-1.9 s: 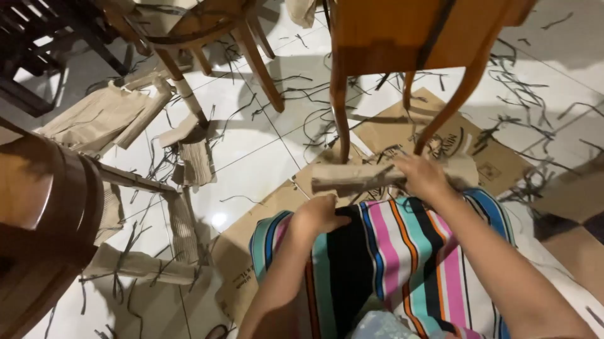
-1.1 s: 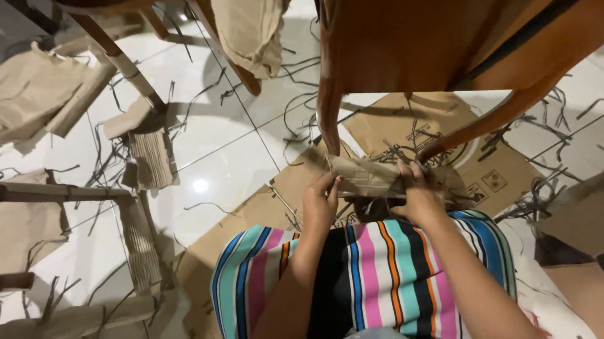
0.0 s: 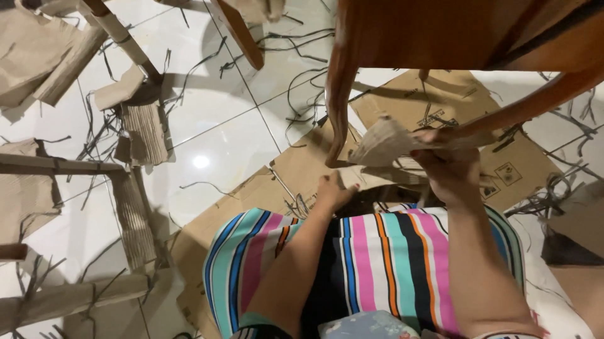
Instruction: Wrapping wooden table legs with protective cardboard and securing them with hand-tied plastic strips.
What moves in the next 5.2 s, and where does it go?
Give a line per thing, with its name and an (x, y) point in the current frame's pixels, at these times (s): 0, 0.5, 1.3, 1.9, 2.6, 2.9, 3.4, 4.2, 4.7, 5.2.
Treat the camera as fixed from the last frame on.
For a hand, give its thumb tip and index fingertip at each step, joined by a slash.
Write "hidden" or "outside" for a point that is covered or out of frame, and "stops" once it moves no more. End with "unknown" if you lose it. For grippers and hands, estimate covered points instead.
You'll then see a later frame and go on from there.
brown corrugated cardboard sheet: (394, 144) (392, 129) (360, 155) (359, 117) (343, 106) (349, 106) (350, 111) (344, 96) (343, 95) (348, 93)
long black plastic strip: hidden hidden hidden hidden hidden hidden (386, 173) (414, 127) (386, 105) (365, 85)
left hand: (356, 187)/(338, 171) (335, 194)/(332, 153) (339, 186)/(338, 192) (357, 147)/(343, 140) (350, 133)/(361, 118) (357, 133)/(364, 121) (348, 125)/(326, 106) (350, 121)/(353, 123) (353, 116)/(346, 115) (357, 112)/(332, 86)
right hand: (415, 155)/(417, 134) (408, 140)/(411, 131) (381, 144)/(392, 145) (368, 127)/(378, 116) (347, 183)/(350, 183) (346, 188)/(347, 188) (383, 173)/(386, 175) (400, 140)/(417, 160) (365, 105)/(378, 84) (375, 106)/(375, 96)

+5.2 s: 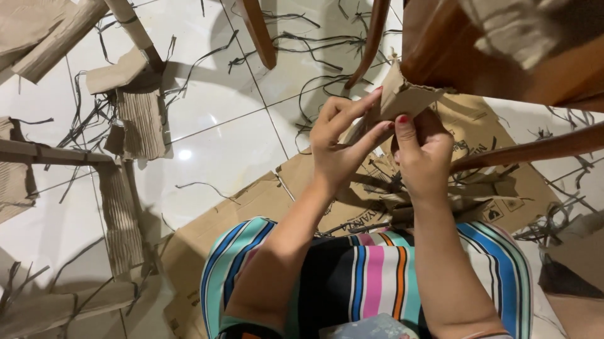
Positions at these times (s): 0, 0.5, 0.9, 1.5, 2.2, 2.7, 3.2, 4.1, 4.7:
brown corrugated cardboard sheet: (392, 104) (373, 129) (366, 132) (364, 133) (363, 125) (374, 104) stops
long black plastic strip: (399, 95) (379, 70) (369, 73) (378, 92) (370, 85) (377, 109) (371, 100) (379, 130) (377, 113)
left hand: (389, 123)/(370, 93) (373, 110)/(374, 111) (374, 97)/(370, 76) (389, 103)/(378, 82) (376, 98)/(352, 68) (380, 114)/(378, 119) (381, 115)/(399, 117) (386, 132)/(389, 117) (370, 107)/(371, 84)
right hand: (403, 117)/(400, 106) (402, 107)/(396, 105) (406, 98)/(399, 111) (405, 98)/(392, 107) (404, 95)/(390, 105) (399, 95)/(387, 106) (413, 107)/(409, 118) (390, 133)/(395, 125) (403, 123)/(388, 125)

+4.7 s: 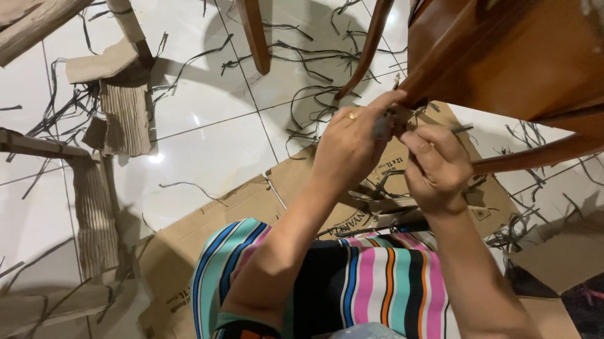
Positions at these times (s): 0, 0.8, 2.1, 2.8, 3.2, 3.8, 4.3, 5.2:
left hand: (393, 116)/(398, 94) (394, 133)/(390, 128) (405, 161)/(402, 138) (352, 116)/(363, 132) (356, 103)/(361, 120) (339, 92)/(351, 112) (396, 125)/(386, 107) (392, 156)/(406, 123)
right hand: (413, 134)/(400, 135) (406, 132)/(396, 136) (416, 126)/(404, 133) (435, 146)/(426, 140) (403, 155)/(403, 170) (401, 117)/(425, 133) (400, 113)/(420, 132) (373, 159)/(382, 161)

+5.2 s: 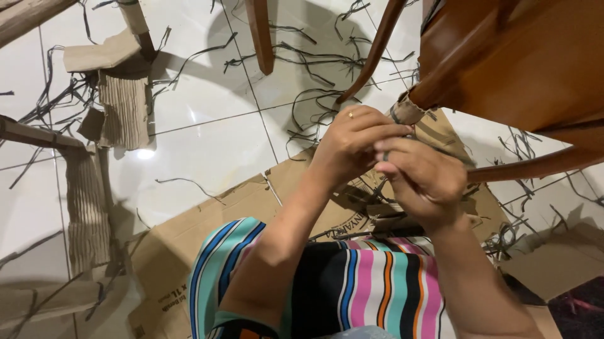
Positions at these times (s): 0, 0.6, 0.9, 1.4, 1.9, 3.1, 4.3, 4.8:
long black plastic strip: (394, 119) (395, 120) (404, 135) (401, 130) (399, 133) (400, 124) (409, 113) (409, 113)
thin black plastic strip: hidden hidden hidden hidden hidden hidden (316, 214) (322, 198)
left hand: (395, 159)/(408, 128) (399, 129)/(392, 132) (389, 137)/(403, 110) (376, 136)/(390, 111) (389, 139)/(384, 108) (369, 121)/(358, 111) (340, 296)/(349, 294) (344, 296)/(348, 293)
right hand: (377, 161)/(384, 164) (407, 132)/(408, 132) (410, 138)/(408, 133) (410, 134)/(410, 144) (407, 144)/(410, 139) (418, 160)/(418, 155) (328, 211)/(325, 208) (327, 204)/(327, 202)

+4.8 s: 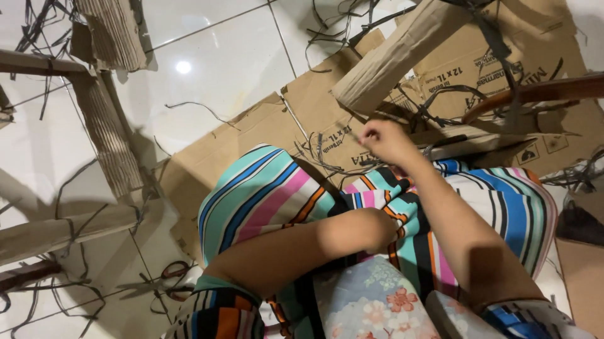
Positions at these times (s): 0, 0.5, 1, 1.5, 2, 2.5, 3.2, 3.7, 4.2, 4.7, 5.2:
brown corrugated cardboard sheet: (398, 53) (398, 53) (398, 53) (398, 53) (432, 46) (440, 39) (453, 42) (458, 43) (436, 29) stops
thin black plastic strip: (357, 137) (404, 135) (398, 140) (402, 145) (511, 112) (471, 104) (450, 91) (430, 89) (415, 86) (415, 93) (412, 102)
left hand: (372, 246)/(378, 242) (371, 180)/(364, 169) (384, 141)/(379, 151) (344, 130)/(328, 115) (405, 90)/(409, 49) (415, 82)/(414, 39) (413, 114)/(434, 44) (405, 49)/(422, 39) (404, 86)/(411, 83) (411, 76)/(413, 80) (412, 87)/(419, 87)
right hand: (362, 145)/(362, 143) (411, 119)/(412, 113) (410, 150)/(404, 149) (441, 159)/(442, 160) (487, 80)/(476, 82) (465, 55)/(467, 54) (409, 80)/(434, 57) (405, 74)/(431, 66) (443, 93)/(437, 50) (407, 108)/(411, 101) (402, 117)/(401, 110)

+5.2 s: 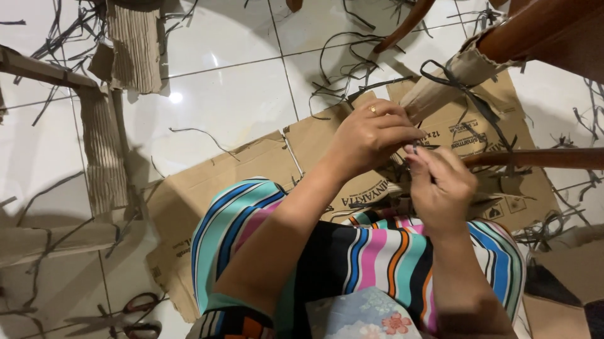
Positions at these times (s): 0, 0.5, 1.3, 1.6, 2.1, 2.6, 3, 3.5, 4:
thin black plastic strip: (415, 143) (420, 137) (415, 122) (404, 127) (395, 125) (399, 124) (411, 116) (420, 116) (422, 120)
left hand: (416, 132)/(421, 132) (409, 127)/(405, 132) (410, 115)/(406, 103) (391, 129)/(393, 125) (366, 113)/(374, 113) (352, 81)/(361, 79) (348, 79)/(351, 76) (414, 123)/(406, 115) (408, 125)/(408, 129)
right hand: (408, 153)/(406, 148) (409, 143)/(439, 134) (417, 132)/(418, 134) (412, 137)/(409, 138) (414, 134)/(411, 136) (406, 154)/(399, 168) (437, 130)/(440, 132) (427, 118)/(435, 131) (445, 135)/(444, 145)

